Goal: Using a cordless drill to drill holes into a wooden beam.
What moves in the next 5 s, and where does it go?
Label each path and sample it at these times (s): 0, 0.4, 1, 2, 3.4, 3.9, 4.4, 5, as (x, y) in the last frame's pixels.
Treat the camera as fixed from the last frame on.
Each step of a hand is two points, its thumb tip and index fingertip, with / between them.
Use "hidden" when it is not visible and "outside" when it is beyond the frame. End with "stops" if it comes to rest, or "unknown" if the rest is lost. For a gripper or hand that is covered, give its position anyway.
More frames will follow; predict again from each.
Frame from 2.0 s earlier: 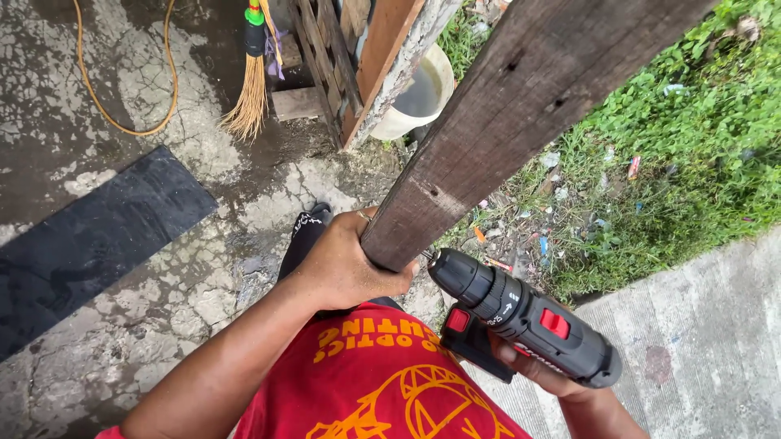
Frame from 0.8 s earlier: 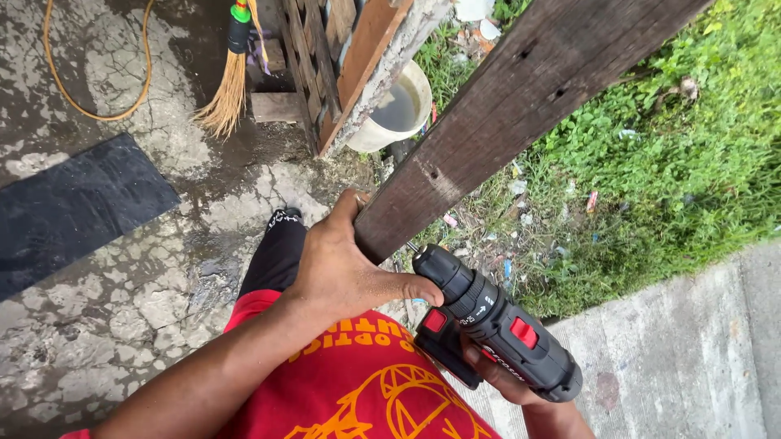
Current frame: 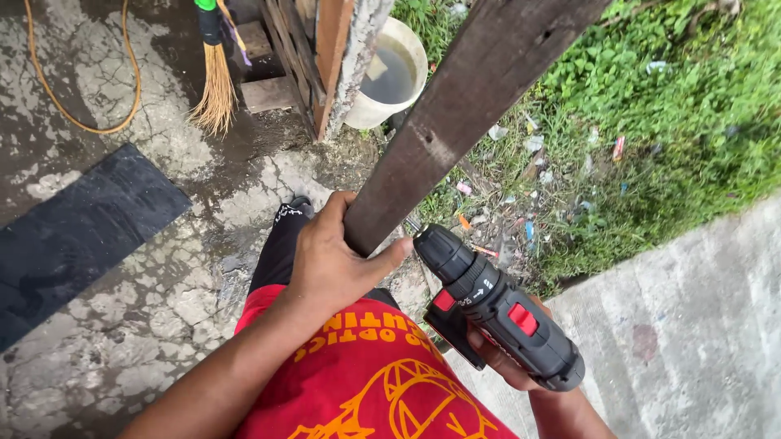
dark brown wooden beam: (459, 98) (459, 109) (433, 132) (429, 166) (413, 191) (427, 192) (425, 187) (415, 191)
black and red cordless drill: (500, 312) (504, 332) (555, 322) (482, 270) (428, 244) (437, 235) (435, 229) (439, 228)
left hand: (413, 248)/(369, 203) (394, 228)/(366, 214) (410, 203)/(393, 154) (403, 210)/(386, 198) (395, 223)/(389, 216) (401, 237)/(389, 219) (418, 216)/(407, 203) (385, 221)/(387, 218)
right hand: (473, 334)/(481, 325) (478, 361)/(474, 336) (514, 344)/(524, 301) (473, 286)/(473, 284) (419, 253)/(421, 253) (427, 242)/(427, 244) (424, 236)/(424, 238) (428, 237)/(429, 236)

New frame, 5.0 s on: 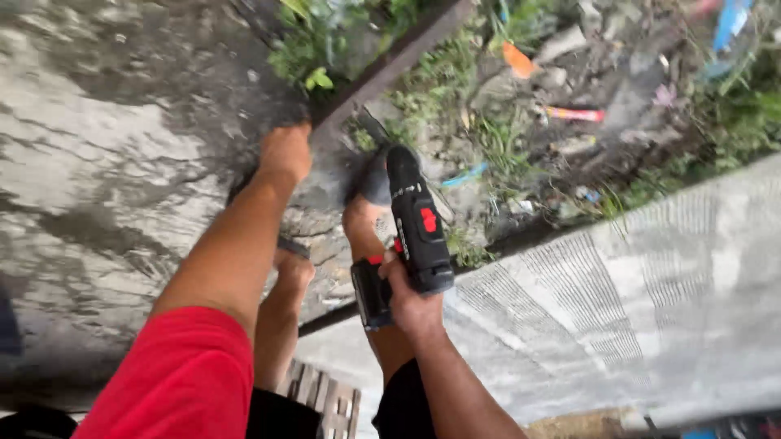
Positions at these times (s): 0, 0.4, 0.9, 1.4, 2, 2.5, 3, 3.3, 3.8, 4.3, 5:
black and red cordless drill: (416, 224) (391, 216) (388, 169) (394, 165) (398, 164) (401, 159) (409, 168) (413, 166) stops
left hand: (297, 152)/(302, 139) (296, 144)/(301, 131) (339, 143)/(331, 130) (388, 116)/(404, 140) (390, 113)/(406, 139) (382, 101)/(406, 120) (389, 102)/(420, 122) (398, 101)/(420, 114) (400, 101)/(422, 113) (391, 95)/(424, 113) (377, 99)/(411, 126)
right hand: (388, 259)/(389, 251) (368, 249)/(374, 244) (366, 195)/(371, 190) (373, 193)/(388, 189) (380, 192)/(391, 187) (379, 191)/(389, 181) (387, 204)/(396, 193) (385, 201)/(391, 186) (385, 201)/(393, 191) (388, 199)/(393, 182) (386, 193)/(397, 190)

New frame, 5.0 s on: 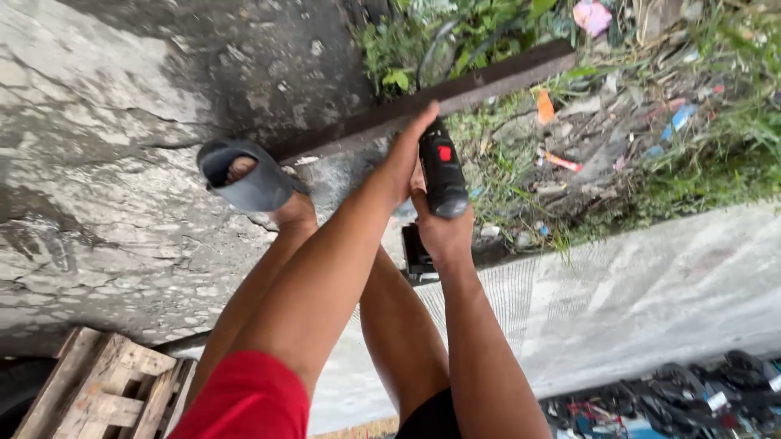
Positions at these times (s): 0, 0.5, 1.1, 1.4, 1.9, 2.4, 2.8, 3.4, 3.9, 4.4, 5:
black and red cordless drill: (442, 168) (452, 156) (459, 152) (448, 171) (446, 169) (446, 166) (444, 163) (435, 166) stops
left hand: (428, 103)/(441, 136) (452, 129)/(464, 159) (459, 124)/(471, 157) (434, 91)/(455, 125) (442, 106)/(451, 123) (442, 103)/(446, 119) (437, 97)/(446, 114) (433, 98)/(439, 118) (433, 99)/(440, 117) (436, 108)/(438, 124) (435, 109)/(440, 125)
right hand: (415, 193)/(423, 192) (425, 174)/(432, 163) (430, 173)/(437, 165) (424, 200)/(431, 188) (416, 195)/(423, 187) (415, 191)/(417, 185) (412, 190)/(416, 185) (405, 188)/(442, 182) (402, 191)/(411, 175) (412, 200)/(415, 186) (413, 198)/(414, 183)

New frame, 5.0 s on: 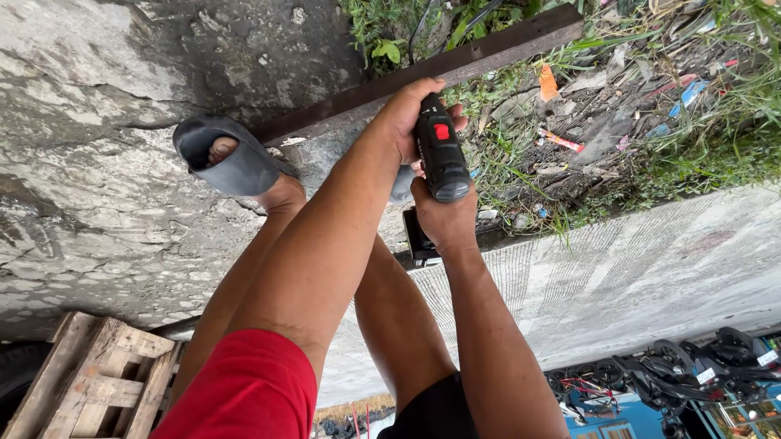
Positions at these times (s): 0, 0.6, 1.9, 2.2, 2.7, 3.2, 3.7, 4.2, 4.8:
black and red cordless drill: (441, 148) (442, 151) (441, 157) (447, 147) (452, 150) (442, 152) (434, 152) (425, 153) (439, 137)
left hand: (440, 83)/(445, 101) (439, 86)/(442, 104) (454, 124)/(452, 144) (459, 117)/(459, 135) (417, 103)/(438, 121) (437, 71)/(444, 94) (441, 86)/(443, 103) (432, 88)/(435, 107) (412, 76)/(442, 126)

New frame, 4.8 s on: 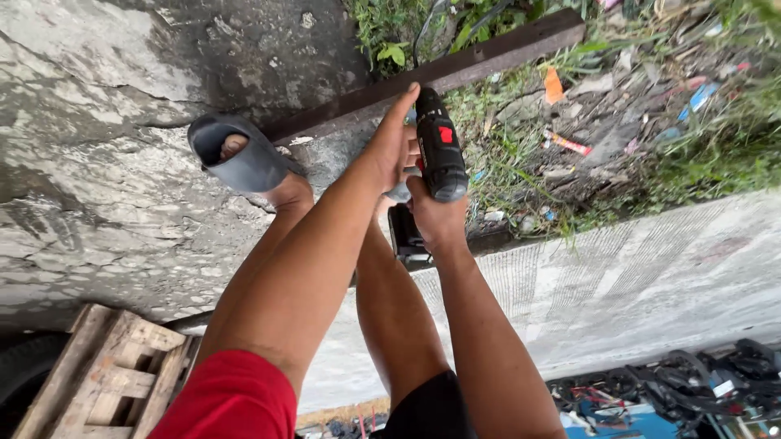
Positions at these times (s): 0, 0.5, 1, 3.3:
black and red cordless drill: (439, 148) (435, 147) (436, 149) (421, 175)
left hand: (414, 89)/(443, 138) (440, 97)/(441, 118) (451, 118)/(448, 130) (388, 35)/(373, 24)
right hand: (409, 180)/(417, 165) (411, 177)/(420, 170) (410, 179)/(417, 171) (411, 208)/(426, 187)

